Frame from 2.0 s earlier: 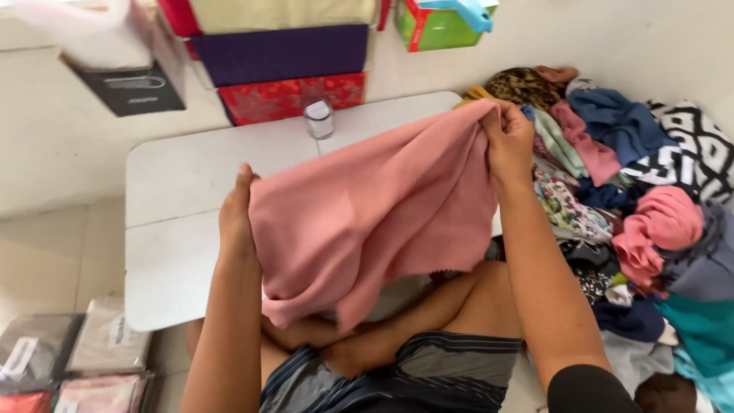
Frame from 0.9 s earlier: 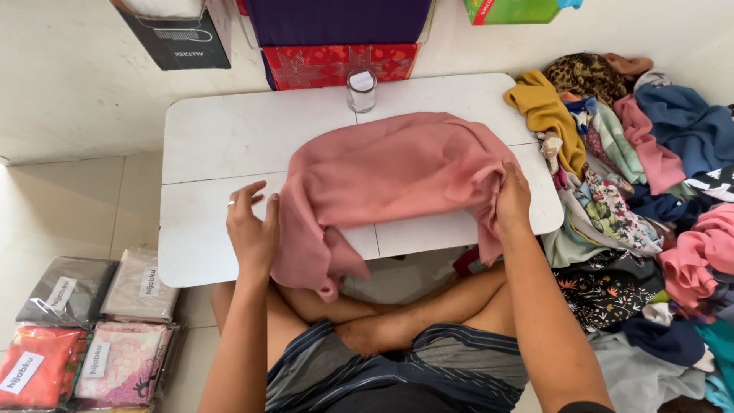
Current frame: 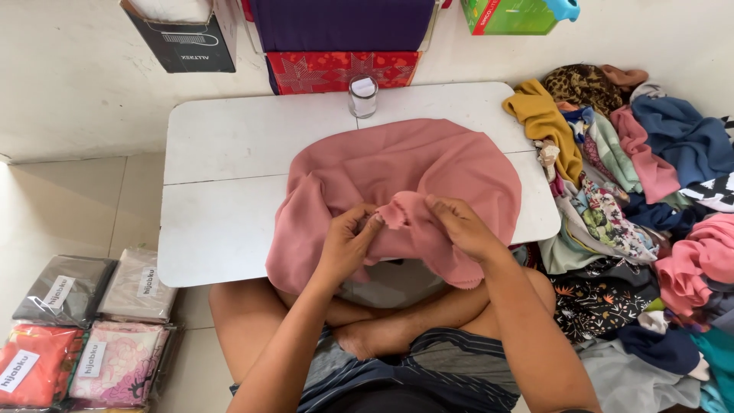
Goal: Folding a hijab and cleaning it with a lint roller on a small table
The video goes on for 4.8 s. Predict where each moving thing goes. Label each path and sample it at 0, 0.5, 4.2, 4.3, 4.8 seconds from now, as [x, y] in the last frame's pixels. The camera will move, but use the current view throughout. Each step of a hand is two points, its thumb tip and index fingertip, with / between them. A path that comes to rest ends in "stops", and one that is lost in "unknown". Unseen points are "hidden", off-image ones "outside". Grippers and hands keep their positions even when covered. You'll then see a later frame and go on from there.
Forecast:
pink hijab: [398, 193] [396, 192] [408, 204] stops
left hand: [381, 220]/[387, 219] [381, 223]/[388, 220] [272, 256]/[257, 260] [261, 251]/[251, 258] [231, 231]/[229, 243]
right hand: [436, 200]/[427, 223] [400, 219]/[397, 205] [685, 95]/[669, 90] [678, 97]/[665, 93] [647, 101]/[641, 110]

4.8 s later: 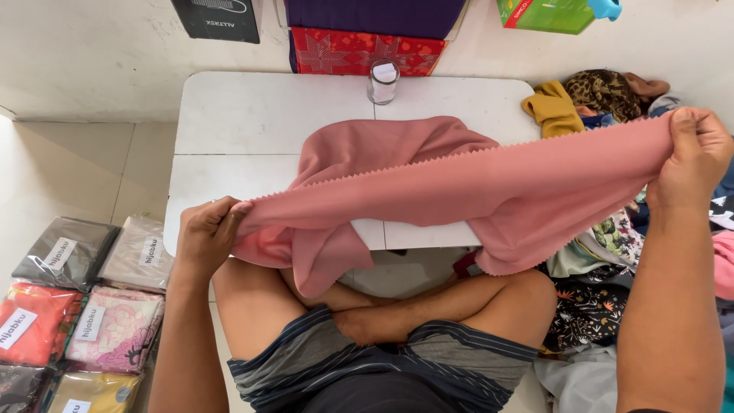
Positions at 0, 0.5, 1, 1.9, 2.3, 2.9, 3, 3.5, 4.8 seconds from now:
pink hijab: [430, 193] [393, 178] [397, 192] [401, 190] [402, 196] [407, 197] [405, 196] [404, 194] [411, 192]
left hand: [248, 202]/[244, 215] [364, 222]/[355, 235] [352, 262]/[331, 251] [280, 169]/[277, 161] [265, 217]/[268, 200] [289, 211]/[292, 210] [290, 211]/[292, 210] [324, 227]/[332, 232] [334, 236]/[338, 228]
right hand: [684, 112]/[676, 120] [434, 219]/[432, 174] [448, 202]/[446, 193] [511, 132]/[522, 145] [497, 164]/[519, 145] [321, 263]/[322, 257] [322, 261]/[324, 259] [343, 245]/[339, 244] [349, 229]/[348, 228]

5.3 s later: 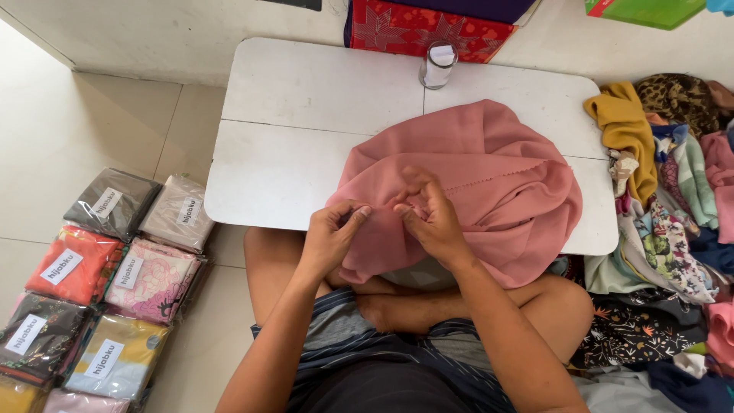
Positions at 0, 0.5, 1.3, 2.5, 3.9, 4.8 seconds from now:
pink hijab: [462, 189] [451, 180] [457, 185] [453, 184] [456, 188] [456, 190]
left hand: [368, 215]/[373, 214] [424, 247]/[429, 243] [425, 246]/[421, 243] [418, 240]/[418, 242] [400, 216]/[394, 206] [396, 231]/[387, 215]
right hand: [402, 210]/[406, 183] [441, 228]/[465, 161] [445, 218]/[446, 216] [436, 218]/[435, 211] [398, 215]/[401, 210] [399, 232]/[387, 220]

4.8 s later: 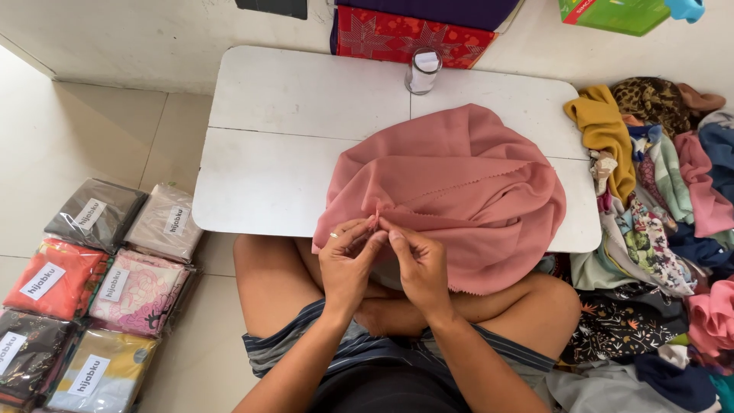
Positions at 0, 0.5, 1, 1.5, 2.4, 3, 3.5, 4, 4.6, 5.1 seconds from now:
pink hijab: [445, 193] [439, 195] [446, 198] [345, 162] [373, 147] [348, 164] [357, 147] [364, 167] [373, 162] [372, 158]
left hand: [387, 234]/[378, 218] [369, 287]/[365, 278] [320, 266]/[319, 264] outside outside outside outside [87, 0]/[95, 4] outside/[92, 3] outside
right hand: [390, 235]/[377, 224] [451, 242]/[429, 233] [417, 294]/[441, 266] [511, 239]/[509, 216] [574, 292]/[568, 264] [533, 261]/[536, 247] [542, 200]/[564, 187] [580, 223]/[591, 214] [607, 211]/[611, 199] [616, 199]/[617, 204]

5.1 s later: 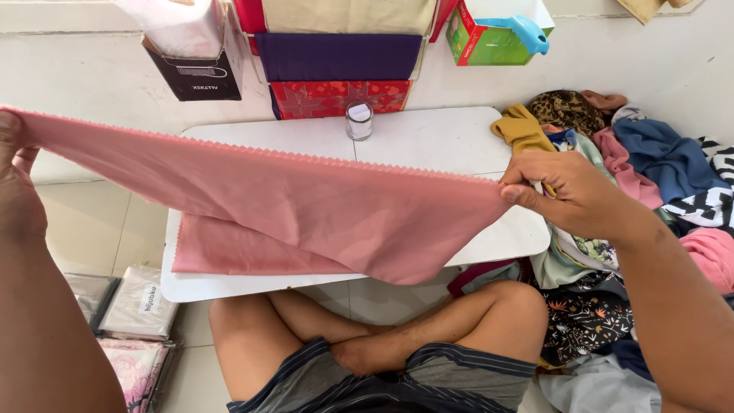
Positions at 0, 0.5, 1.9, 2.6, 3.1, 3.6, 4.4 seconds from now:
pink hijab: [298, 206] [307, 178] [326, 196] [362, 278] [353, 217] [345, 164] [362, 243]
left hand: [4, 115]/[27, 120] outside/[6, 91] [95, 134]/[99, 135] [133, 297]/[138, 318] unknown
right hand: [503, 200]/[510, 203] [572, 140]/[578, 134] [585, 155]/[577, 148] [621, 262]/[624, 262] unknown

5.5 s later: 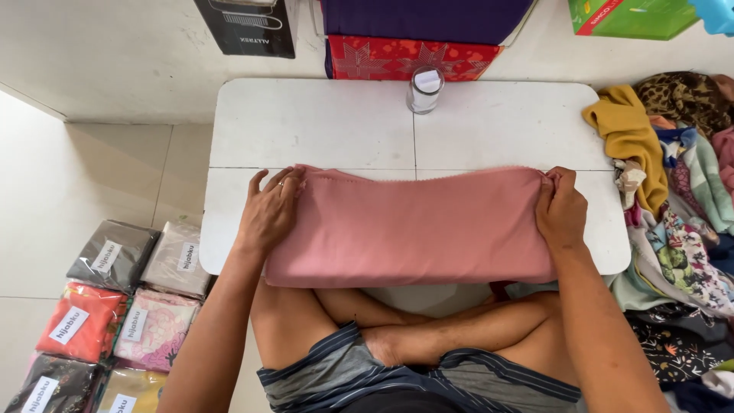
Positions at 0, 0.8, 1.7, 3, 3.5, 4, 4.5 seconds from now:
pink hijab: [407, 229] [412, 232] [413, 232] [412, 191] [417, 189] stops
left hand: [300, 187]/[296, 188] [313, 210]/[318, 209] [306, 195]/[303, 195] [273, 214]/[274, 205] [293, 134]/[303, 119] [296, 133]/[299, 125] [315, 155]/[301, 151]
right hand: [549, 178]/[552, 175] [553, 187]/[556, 185] [546, 176]/[549, 172] [547, 241]/[544, 227] [539, 156]/[542, 141] stops

